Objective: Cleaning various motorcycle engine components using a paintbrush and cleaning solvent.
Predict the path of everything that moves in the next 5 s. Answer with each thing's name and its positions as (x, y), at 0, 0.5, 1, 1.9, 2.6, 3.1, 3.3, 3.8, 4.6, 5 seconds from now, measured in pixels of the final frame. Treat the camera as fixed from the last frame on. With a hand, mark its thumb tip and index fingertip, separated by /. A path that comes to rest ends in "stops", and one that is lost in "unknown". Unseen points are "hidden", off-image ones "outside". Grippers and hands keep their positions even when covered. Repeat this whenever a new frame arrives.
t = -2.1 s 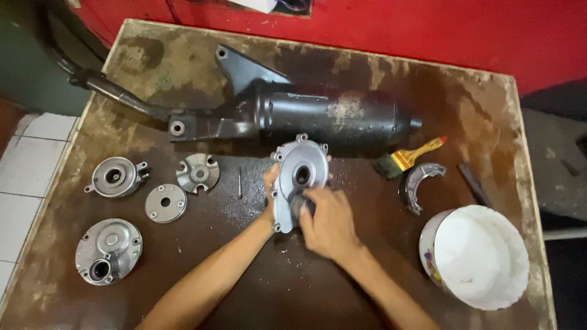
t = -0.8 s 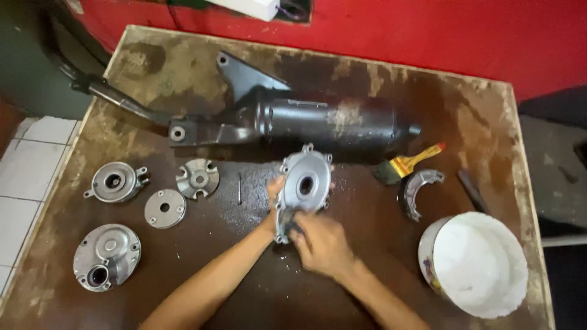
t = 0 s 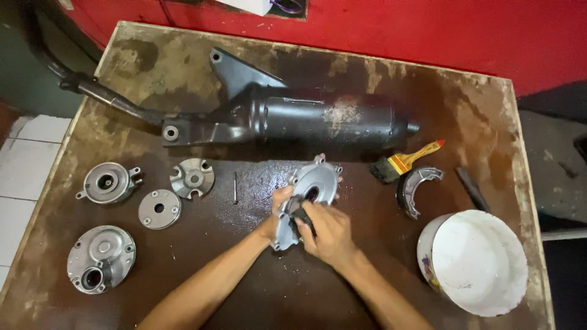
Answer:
silver ribbed gearbox cover: (308, 199) (296, 195) (295, 188) (294, 192) (304, 185) (314, 179) (312, 182) (309, 194) (306, 188) (314, 192)
dark cleaning rag: (299, 211) (305, 209) (313, 201) (286, 220) (299, 233) (335, 197) (310, 199) (292, 194) (456, 162) (469, 118)
left hand: (288, 186)/(325, 178) (274, 180)/(314, 163) (270, 176)/(307, 156) (270, 176)/(307, 154) (309, 185)/(289, 140) (282, 171)/(320, 165) (283, 174)/(318, 165) (279, 176)/(303, 148) (271, 165)/(302, 138) (280, 163)/(313, 140)
right hand: (308, 206)/(308, 199) (319, 200)/(319, 194) (317, 194)/(320, 184) (290, 230)/(293, 213) (294, 235)/(301, 221) (333, 189)/(341, 177) (312, 202)/(319, 190) (304, 192)/(303, 178) (447, 154)/(456, 144) (470, 122)/(483, 112)

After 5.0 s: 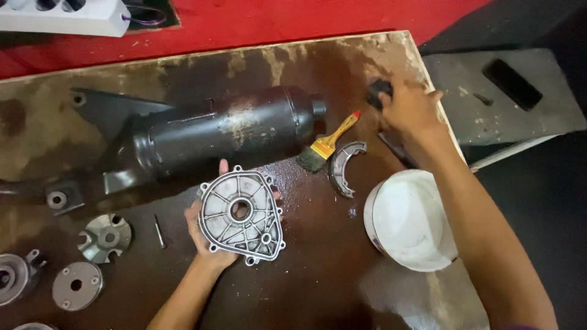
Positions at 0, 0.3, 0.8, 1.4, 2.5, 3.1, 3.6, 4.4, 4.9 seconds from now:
silver ribbed gearbox cover: (241, 215) (246, 215) (246, 217) (241, 210) (225, 215) (229, 219) (230, 218) (228, 217) (222, 220)
yellow paintbrush with red tip: (328, 143) (331, 145) (348, 126) (459, 205) (281, 240) (297, 209) (296, 212) (294, 215) (291, 220)
left hand: (191, 199)/(228, 159) (202, 197)/(234, 160) (206, 200)/(236, 161) (203, 191)/(232, 157) (186, 204)/(217, 157) (189, 204)/(221, 161) (188, 202)/(220, 162) (186, 200)/(217, 159) (175, 206)/(208, 161)
right hand: (382, 96)/(392, 84) (356, 133)/(338, 123) (362, 132)/(360, 108) (454, 197)/(459, 204) (261, 231)/(263, 223) (286, 191)/(283, 191) (284, 191)/(281, 195) (282, 201)/(299, 198) (289, 203)/(297, 207)

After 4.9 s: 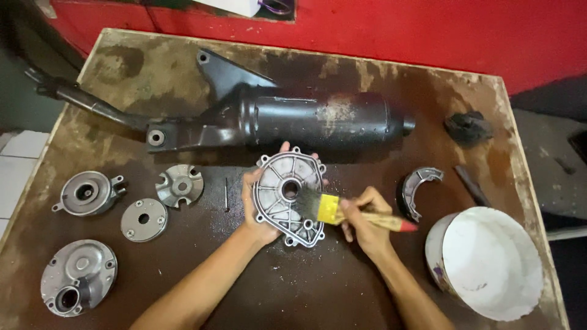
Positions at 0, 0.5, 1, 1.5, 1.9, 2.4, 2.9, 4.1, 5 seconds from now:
yellow paintbrush with red tip: (353, 215) (357, 210) (360, 212) (356, 211) (352, 214) (344, 218) (341, 223) (347, 203) (345, 200)
right hand: (347, 201)/(353, 209) (352, 197)/(358, 206) (356, 197)/(362, 206) (351, 199)/(356, 207) (346, 202)/(356, 207) (340, 205)/(345, 212) (334, 211)/(343, 219) (345, 191)/(353, 195) (343, 185)/(347, 195)

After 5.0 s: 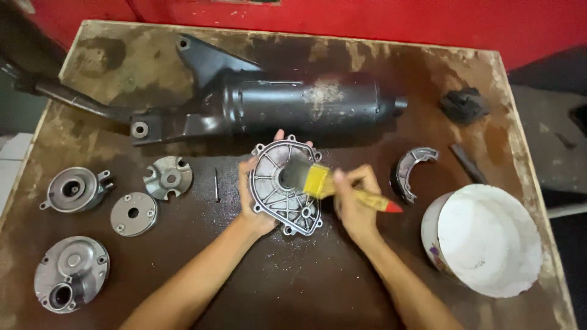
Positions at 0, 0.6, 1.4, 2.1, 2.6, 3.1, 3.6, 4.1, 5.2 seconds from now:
yellow paintbrush with red tip: (340, 189) (339, 191) (331, 203) (336, 202) (338, 204) (334, 207) (328, 212) (329, 211) (336, 202)
right hand: (338, 174)/(343, 183) (335, 178)/(343, 183) (325, 192)/(335, 196) (329, 189)/(341, 193) (332, 192)/(341, 198) (328, 195)/(338, 198) (320, 199)/(328, 206) (321, 197)/(330, 205) (331, 186)/(336, 195)

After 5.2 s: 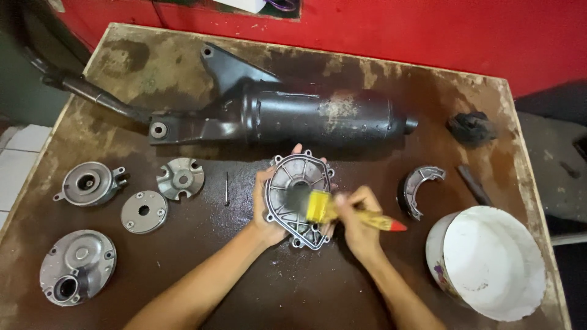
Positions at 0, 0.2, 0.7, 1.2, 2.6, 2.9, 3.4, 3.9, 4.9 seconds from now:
yellow paintbrush with red tip: (343, 212) (340, 217) (341, 213) (341, 216) (358, 201) (351, 209) (348, 208) (351, 207) (355, 209)
left hand: (269, 165)/(302, 144) (270, 165)/(300, 144) (270, 164)/(301, 144) (270, 164)/(301, 144) (264, 164)/(295, 141) (262, 163)/(293, 140) (262, 164)/(294, 141) (263, 163)/(294, 141) (259, 162)/(290, 138)
right hand: (338, 196)/(343, 204) (334, 202)/(341, 212) (336, 201)/(346, 204) (337, 203)/(346, 209) (353, 185)/(358, 192) (344, 197)/(352, 201) (343, 194)/(350, 201) (345, 195)/(353, 200) (348, 193)/(355, 201)

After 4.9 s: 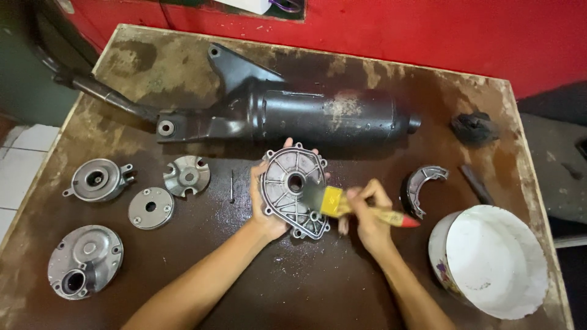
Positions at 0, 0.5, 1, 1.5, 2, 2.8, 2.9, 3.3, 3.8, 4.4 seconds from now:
right hand: (351, 192)/(359, 200) (353, 194)/(358, 202) (355, 190)/(362, 199) (358, 186)/(367, 194) (357, 186)/(366, 195) (353, 195)/(359, 204) (356, 190)/(363, 201) (359, 190)/(360, 198) (361, 188)/(370, 196) (347, 200)/(359, 207)

